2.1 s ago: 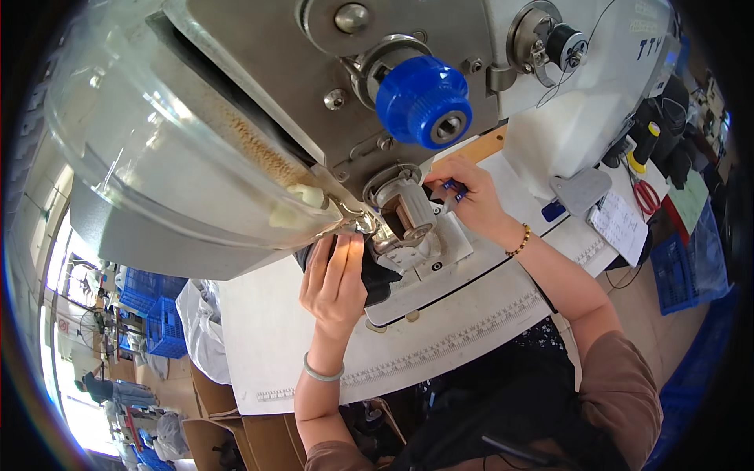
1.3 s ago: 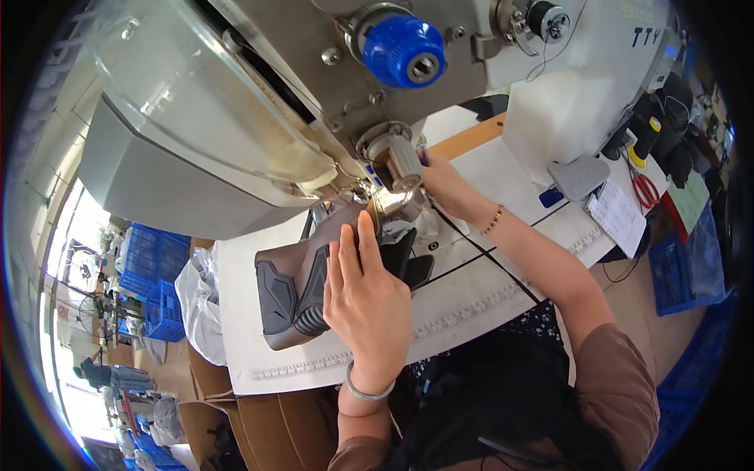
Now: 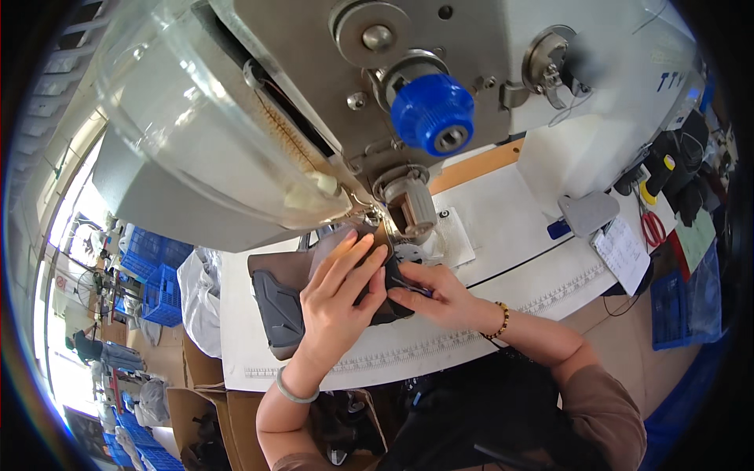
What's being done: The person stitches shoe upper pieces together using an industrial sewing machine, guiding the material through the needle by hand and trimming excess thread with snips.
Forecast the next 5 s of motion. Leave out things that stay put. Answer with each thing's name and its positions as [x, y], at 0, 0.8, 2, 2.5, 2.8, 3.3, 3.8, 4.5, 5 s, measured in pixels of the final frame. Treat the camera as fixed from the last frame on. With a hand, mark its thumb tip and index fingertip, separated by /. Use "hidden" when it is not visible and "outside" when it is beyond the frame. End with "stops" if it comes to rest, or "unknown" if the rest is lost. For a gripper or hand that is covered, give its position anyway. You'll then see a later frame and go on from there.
brown and black boot upper: [304, 288] [306, 277] [312, 295] [309, 285] [305, 285] [305, 281] [335, 298] [391, 323] [389, 322]
blue thread snips: [415, 288] [528, 253] [538, 259] stops
left hand: [375, 270]/[382, 251] [380, 268]/[376, 242] [382, 266]/[383, 250] [380, 262]/[378, 247] [377, 256]/[373, 241] [371, 245]/[357, 232] [380, 255]/[363, 220] [389, 252]/[363, 210] [386, 252]/[365, 207]
right hand: [393, 296]/[409, 291] [526, 269]/[532, 243] [403, 303]/[407, 299] [401, 297]/[398, 291] [391, 274]/[396, 278] [390, 268]/[402, 277] [388, 272]/[401, 278] [410, 226]/[426, 241] [421, 231]/[418, 226]

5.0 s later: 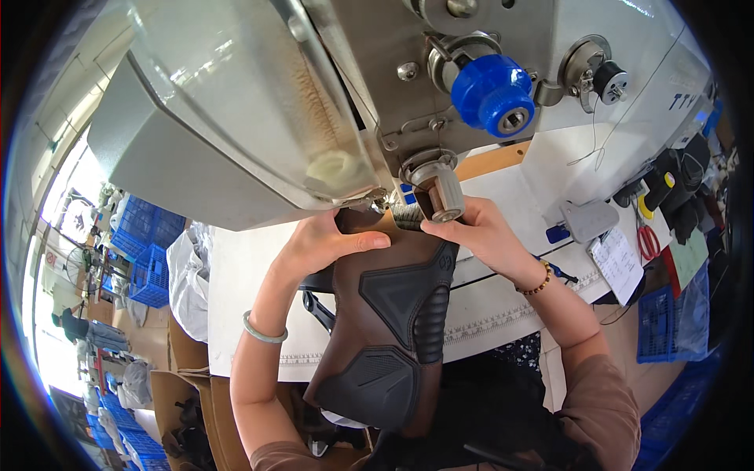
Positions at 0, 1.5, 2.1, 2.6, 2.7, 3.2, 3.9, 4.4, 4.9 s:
brown and black boot upper: [386, 316] [375, 312] [374, 308] [356, 294] [351, 291] [337, 281] [331, 282] [326, 262] [340, 261]
left hand: [388, 244]/[368, 196] [330, 211]/[331, 202] [356, 396]/[370, 361] [302, 370]/[335, 339] [287, 360]/[321, 332] [242, 321]/[278, 310] [412, 276]/[397, 244] [398, 266]/[388, 236] [411, 290]/[393, 264]
right hand: [426, 225]/[422, 219] [425, 222]/[455, 211] [435, 211]/[460, 209] [432, 217]/[458, 221] [430, 225]/[453, 230] [438, 256]/[426, 239] [427, 258]/[409, 249] [414, 256]/[401, 245] [418, 282]/[427, 256]

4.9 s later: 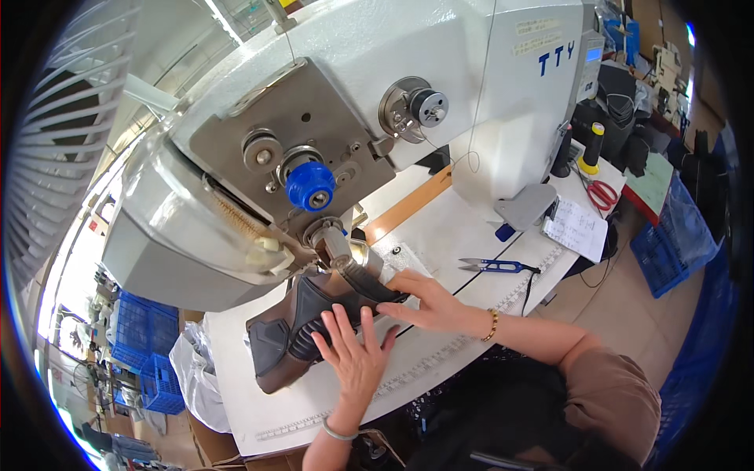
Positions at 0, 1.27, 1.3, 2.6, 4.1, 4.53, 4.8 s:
left hand: [384, 326]/[358, 308] [366, 313]/[356, 294] [367, 312]/[358, 294] [357, 309]/[355, 288] [358, 317]/[342, 291] stops
right hand: [383, 316]/[385, 293] [379, 314]/[358, 303] [380, 313]/[359, 303] [374, 308]/[364, 308] [360, 294]/[354, 297] [367, 301]/[357, 299] [374, 308]/[359, 304]

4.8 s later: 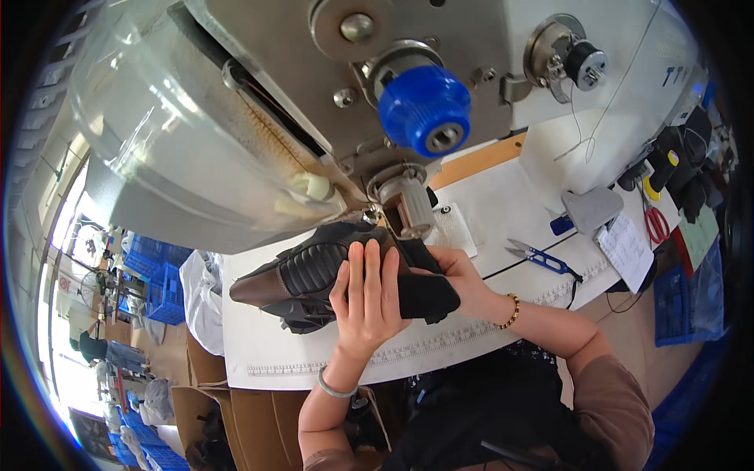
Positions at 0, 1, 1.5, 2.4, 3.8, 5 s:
brown and black boot upper: [330, 271] [327, 270] [322, 263] [321, 261] [330, 265] [348, 240]
left hand: [389, 285]/[386, 249] [385, 275]/[386, 242] [386, 272]/[383, 234] [393, 275]/[387, 244] [379, 275]/[398, 245] [361, 265]/[385, 234]
right hand: [411, 275]/[395, 265] [410, 266]/[397, 258] [417, 263]/[399, 253] [419, 261]/[403, 250] [418, 279]/[398, 247] [398, 276]/[387, 268]

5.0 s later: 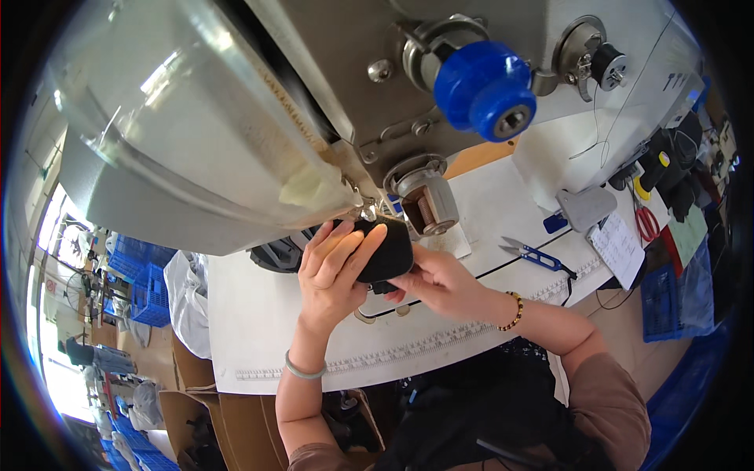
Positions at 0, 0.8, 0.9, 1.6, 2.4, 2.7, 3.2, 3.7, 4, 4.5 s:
brown and black boot upper: [342, 241] [328, 246] [328, 245] [371, 233] [440, 208] [443, 206] [454, 213] [465, 203] stops
left hand: [354, 267]/[381, 235] [388, 256]/[403, 238] [390, 255]/[403, 240] [375, 244]/[381, 248] [368, 262]/[380, 245] [390, 280]/[388, 243] [375, 262]/[382, 241] [372, 259]/[377, 241] [366, 259]/[377, 242] [360, 252]/[372, 234]
right hand: [394, 278]/[382, 270] [399, 137]/[402, 174] [399, 134]/[401, 172] [426, 153]/[417, 178] [389, 274]/[394, 276] [398, 279]/[399, 275] [424, 132]/[403, 156] [428, 147]/[410, 160] [432, 148]/[415, 161] [429, 143]/[425, 171]

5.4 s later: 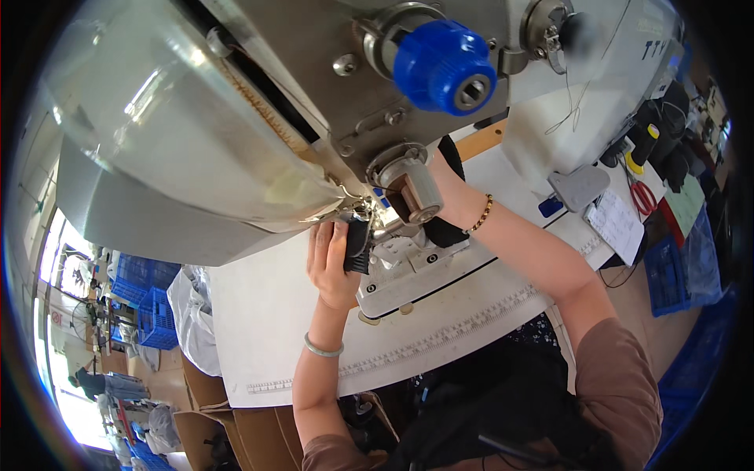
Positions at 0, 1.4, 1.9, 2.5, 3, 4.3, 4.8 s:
brown and black boot upper: [359, 241] [299, 295] [297, 298] [293, 299] [295, 294] [294, 307] [304, 316]
blue thread snips: [541, 241] [541, 241] [541, 241] [541, 241] [523, 237] [520, 236] [465, 274]
left hand: [356, 233]/[341, 217] [327, 284]/[341, 245] [354, 267]/[362, 244] [364, 266]/[369, 254] [361, 256]/[365, 248] [351, 254]/[359, 235] [350, 281]/[353, 237]
right hand: [396, 118]/[381, 139] [399, 251]/[402, 265] [380, 251]/[389, 268] [385, 245]/[391, 270] [524, 245]/[529, 227] [524, 248]/[524, 240] [443, 261]/[437, 246]

